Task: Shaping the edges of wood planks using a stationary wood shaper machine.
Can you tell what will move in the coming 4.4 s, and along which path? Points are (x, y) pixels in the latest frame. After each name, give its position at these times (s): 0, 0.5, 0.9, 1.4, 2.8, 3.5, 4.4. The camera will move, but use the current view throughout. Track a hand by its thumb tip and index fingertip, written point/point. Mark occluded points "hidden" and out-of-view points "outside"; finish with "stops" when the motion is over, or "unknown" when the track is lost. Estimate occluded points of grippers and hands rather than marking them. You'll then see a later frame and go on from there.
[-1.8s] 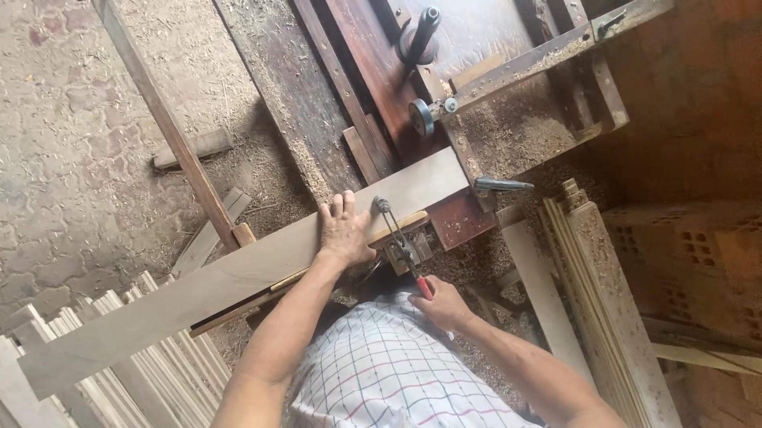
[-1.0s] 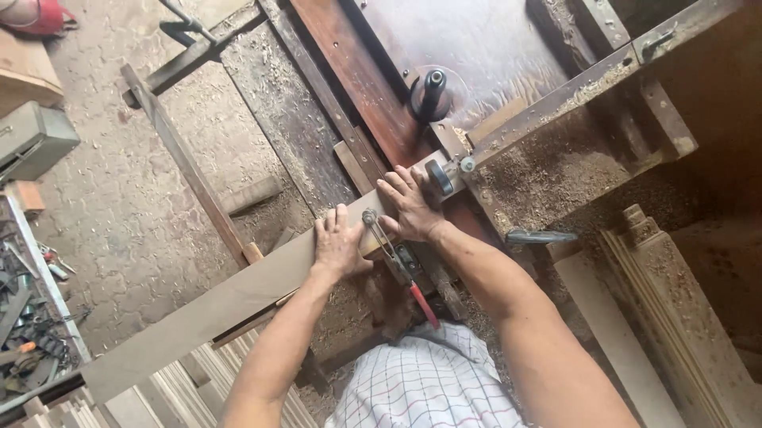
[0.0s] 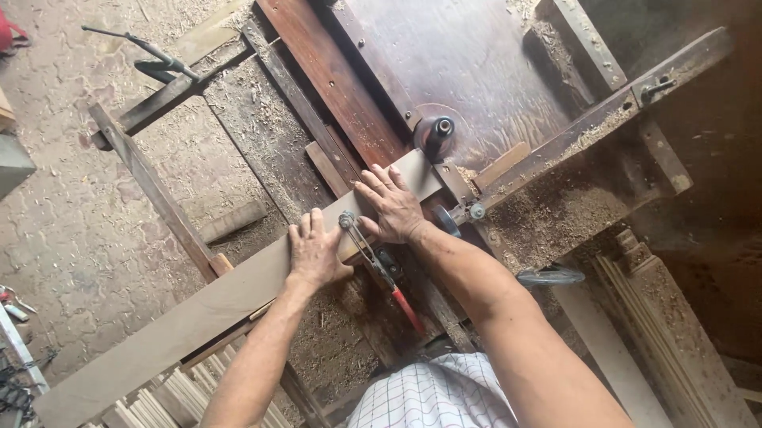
long pale wood plank: (238, 295) (241, 285) (240, 280) (241, 274) (229, 224) (203, 233) outside
reddish wooden sliding jig: (286, 297) (282, 292) (278, 290) (277, 285) (259, 238) (256, 222) (415, 391)
red-handled toggle clamp: (381, 269) (381, 263) (377, 259) (377, 255) (355, 202) (343, 200) (477, 372)
left hand: (349, 274)/(345, 222) (346, 266)/(341, 216) (347, 262)/(340, 211) (345, 260)/(339, 206) (333, 207)/(312, 165) (305, 199)/(273, 176) outside
right hand: (359, 221)/(359, 181) (359, 215)/(357, 176) (358, 211)/(356, 172) (356, 206)/(355, 168) (339, 166)/(346, 144) (356, 231)/(351, 215) outside

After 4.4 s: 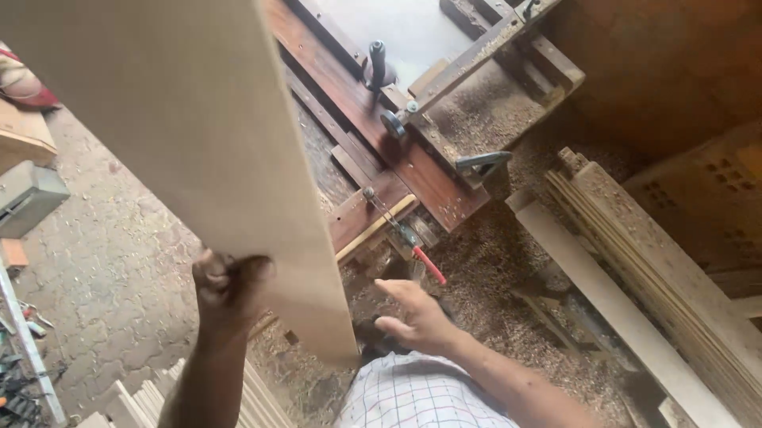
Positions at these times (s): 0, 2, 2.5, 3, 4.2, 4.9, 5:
long pale wood plank: (202, 143) (448, 239) (437, 224) (418, 208) (404, 185) (398, 181) (390, 179)
left hand: (268, 262)/(264, 271) (364, 142)/(345, 155) (355, 126)/(336, 139) (333, 107)/(318, 122) (339, 112)/(320, 129) (352, 127)/(328, 137) (344, 121)/(323, 135)

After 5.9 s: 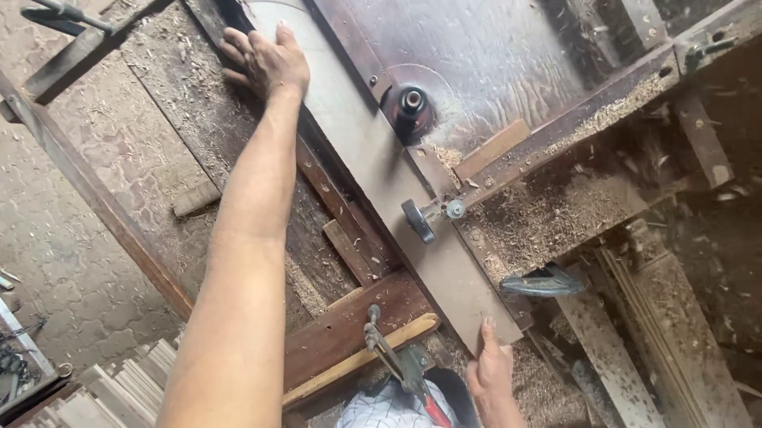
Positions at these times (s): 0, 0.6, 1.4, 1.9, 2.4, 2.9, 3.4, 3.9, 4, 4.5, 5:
long pale wood plank: (351, 119) (347, 117) (345, 122) (339, 112) (315, 78) (302, 49) (309, 43) outside outside outside outside
left hand: (278, 26)/(255, 37) (378, 173)/(352, 184) (353, 142)/(330, 151) (336, 112)/(322, 125) (318, 93)/(295, 104) (278, 42)/(263, 58) outside (285, 13)/(254, 26) (294, 42)/(267, 48) (276, 131)/(294, 143) (238, 75)/(233, 78)
right hand: (492, 321)/(477, 323) (435, 361)/(462, 325) (404, 348)/(428, 293) (385, 319)/(391, 272) (358, 292)/(362, 240) (333, 251)/(334, 195) (306, 206)/(300, 143) (280, 155)/(271, 92) (278, 138)/(260, 82) (348, 289)/(340, 262) unknown

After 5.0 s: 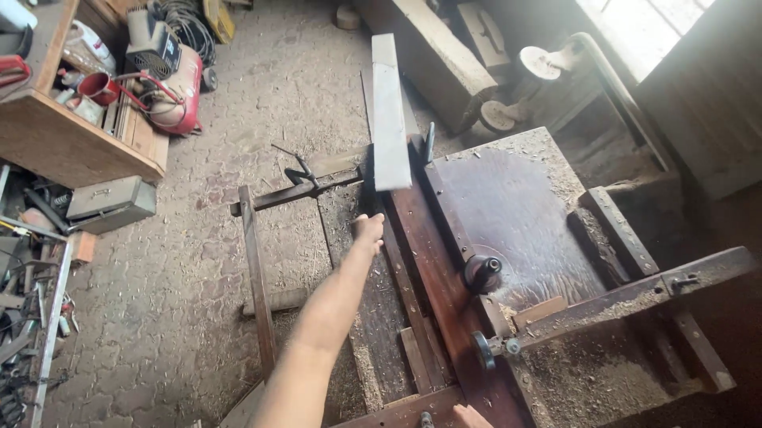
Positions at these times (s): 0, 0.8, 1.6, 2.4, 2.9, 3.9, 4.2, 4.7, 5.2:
reddish wooden sliding jig: (399, 416) outside outside stops
red-handled toggle clamp: (426, 421) outside outside outside outside outside outside outside outside
left hand: (381, 217)/(374, 218) outside outside outside outside outside outside outside outside

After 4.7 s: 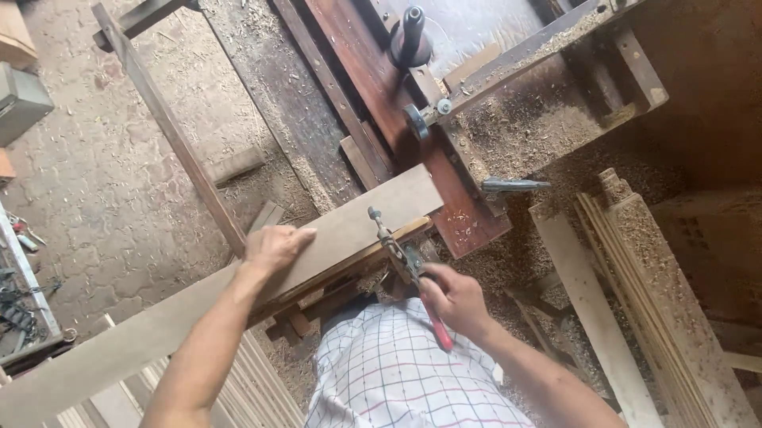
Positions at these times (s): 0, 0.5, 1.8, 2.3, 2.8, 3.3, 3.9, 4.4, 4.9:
long pale wood plank: (208, 303) (265, 274) (277, 257) (234, 177) (234, 132) (248, 106) (247, 114) (238, 122) (212, 124)
reddish wooden sliding jig: (327, 276) (327, 276) (327, 276) (273, 196) (266, 162) (272, 147) (273, 153) (267, 159) (250, 158)
red-handled toggle clamp: (408, 264) (397, 264) (401, 249) (365, 184) (356, 162) (350, 150) (350, 147) (349, 147) (346, 130)
left hand: (311, 231)/(292, 255) (346, 226)/(318, 234) (372, 253)/(358, 215) (335, 184)/(325, 141) (329, 162)/(315, 128) (325, 147)/(320, 97) (328, 145)/(319, 102) (324, 142)/(316, 99) (321, 129)/(310, 85)
right hand: (424, 282)/(419, 268) (392, 185)/(389, 168) (410, 254)/(417, 241) (344, 138)/(345, 99) (336, 112)/(340, 77) (334, 101)/(336, 69) (334, 99)/(335, 65) (331, 101)/(332, 65) (326, 84)/(324, 57)

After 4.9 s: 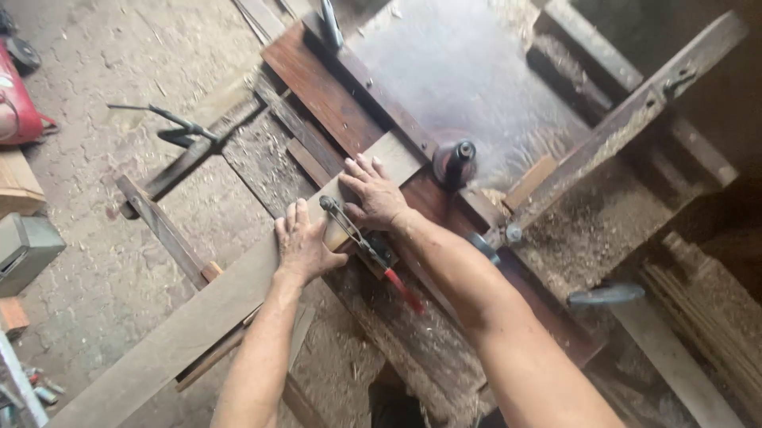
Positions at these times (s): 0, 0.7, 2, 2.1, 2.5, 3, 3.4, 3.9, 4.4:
long pale wood plank: (232, 297) (183, 322) outside outside outside (563, 418) (559, 405) (541, 385) (525, 373)
reddish wooden sliding jig: (272, 303) (266, 291) outside stops
red-handled toggle clamp: (373, 252) (368, 247) outside stops
left hand: (346, 258)/(329, 209) (340, 242)/(308, 207) outside outside outside outside outside (455, 270)/(420, 273) (447, 256)/(415, 263)
right hand: (349, 212)/(344, 182) (383, 280)/(387, 268) outside outside outside outside outside unknown

